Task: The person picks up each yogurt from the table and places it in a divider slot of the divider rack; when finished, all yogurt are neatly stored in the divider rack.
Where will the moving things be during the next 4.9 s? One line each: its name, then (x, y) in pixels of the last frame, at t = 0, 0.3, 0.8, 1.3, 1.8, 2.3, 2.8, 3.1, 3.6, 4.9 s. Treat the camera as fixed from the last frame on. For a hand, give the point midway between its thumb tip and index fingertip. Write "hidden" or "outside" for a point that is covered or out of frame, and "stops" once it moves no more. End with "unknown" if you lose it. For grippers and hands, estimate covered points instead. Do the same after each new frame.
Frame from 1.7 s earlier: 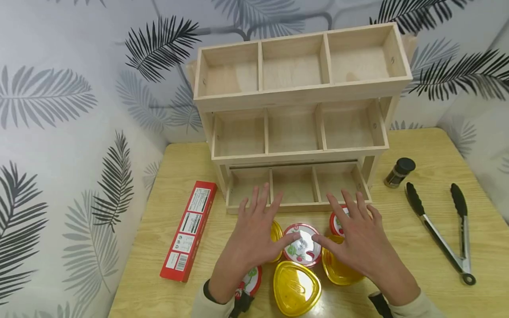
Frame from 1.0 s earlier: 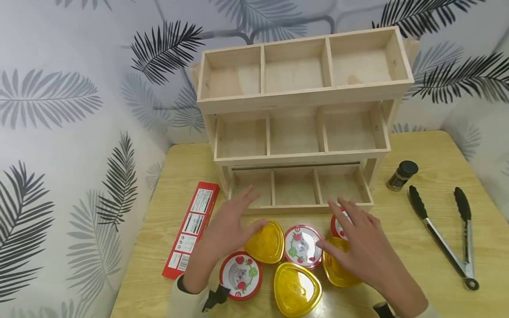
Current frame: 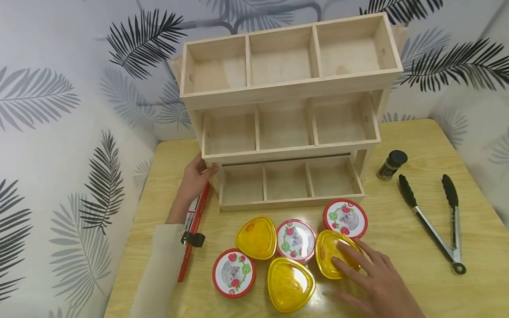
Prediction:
yogurt cup with yellow triangular lid: (338, 254) (339, 255) (347, 260) (357, 192) (345, 175) (340, 173) stops
right hand: (325, 269) (330, 266) (340, 270) (352, 208) (339, 189) (332, 183) (335, 184) (333, 184) (341, 202) (335, 226)

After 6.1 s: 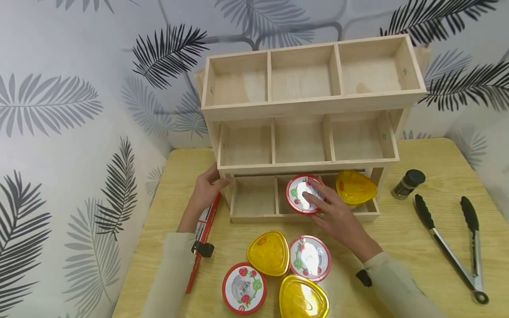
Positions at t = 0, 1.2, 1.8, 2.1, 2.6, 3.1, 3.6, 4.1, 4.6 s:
yogurt cup with yellow triangular lid: (303, 299) (303, 299) (303, 299) (303, 299) (303, 299) (303, 299) (305, 304) (296, 233) (274, 198)
right hand: (304, 204) (300, 201) (308, 204) (311, 235) (305, 305) (307, 307) (312, 311) (304, 238) (281, 205)

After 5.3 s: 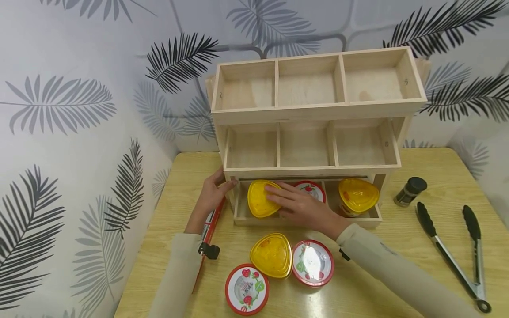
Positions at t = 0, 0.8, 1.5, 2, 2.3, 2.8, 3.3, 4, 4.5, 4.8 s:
yogurt cup with round red-rimmed lid: (247, 290) (247, 290) (247, 290) (247, 290) (247, 290) (247, 290) (247, 290) (246, 287) (174, 226) (173, 115)
left hand: (237, 170) (237, 170) (237, 170) (236, 170) (236, 170) (228, 185) (243, 266) (250, 279) (185, 225) (182, 127)
right hand: (273, 202) (267, 201) (294, 202) (393, 169) (383, 164) (376, 170) stops

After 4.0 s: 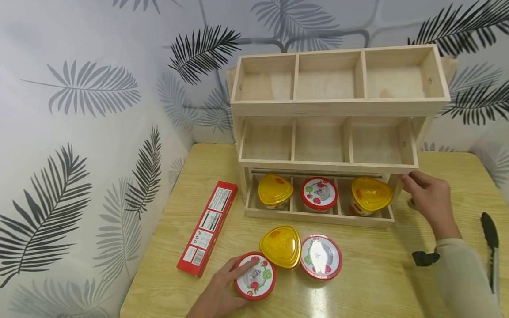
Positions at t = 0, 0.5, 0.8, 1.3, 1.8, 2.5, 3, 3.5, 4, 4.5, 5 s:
yogurt cup with round red-rimmed lid: (254, 276) (189, 211) (196, 104) (262, 55) (268, 66) stops
yogurt cup with yellow triangular lid: (282, 246) (282, 246) (282, 246) (282, 246) (282, 246) (282, 246) (282, 246) (281, 246) (272, 236) (260, 161) (301, 53)
left hand: (258, 269) (199, 211) (203, 116) (267, 66) (274, 77) (270, 82) (280, 225) (284, 245) (275, 232) (261, 165) (303, 65)

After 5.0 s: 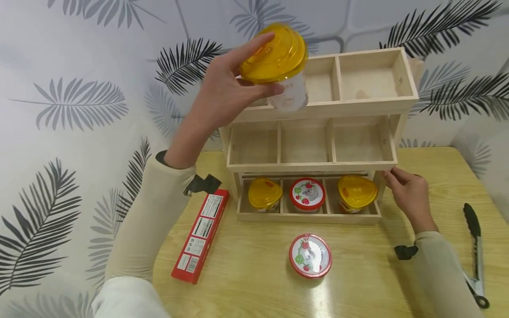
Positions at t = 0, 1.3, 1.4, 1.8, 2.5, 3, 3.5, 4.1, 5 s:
yogurt cup with yellow triangular lid: (278, 61) (313, 70) (313, 70) stops
yogurt cup with round red-rimmed lid: (310, 256) (310, 256) (310, 256) (310, 256) (310, 256) (311, 255) (310, 256) (330, 179) (411, 49)
left hand: (276, 73) (314, 82) (315, 83) (330, 110) (307, 254) (310, 262) (309, 257) (326, 189) (400, 68)

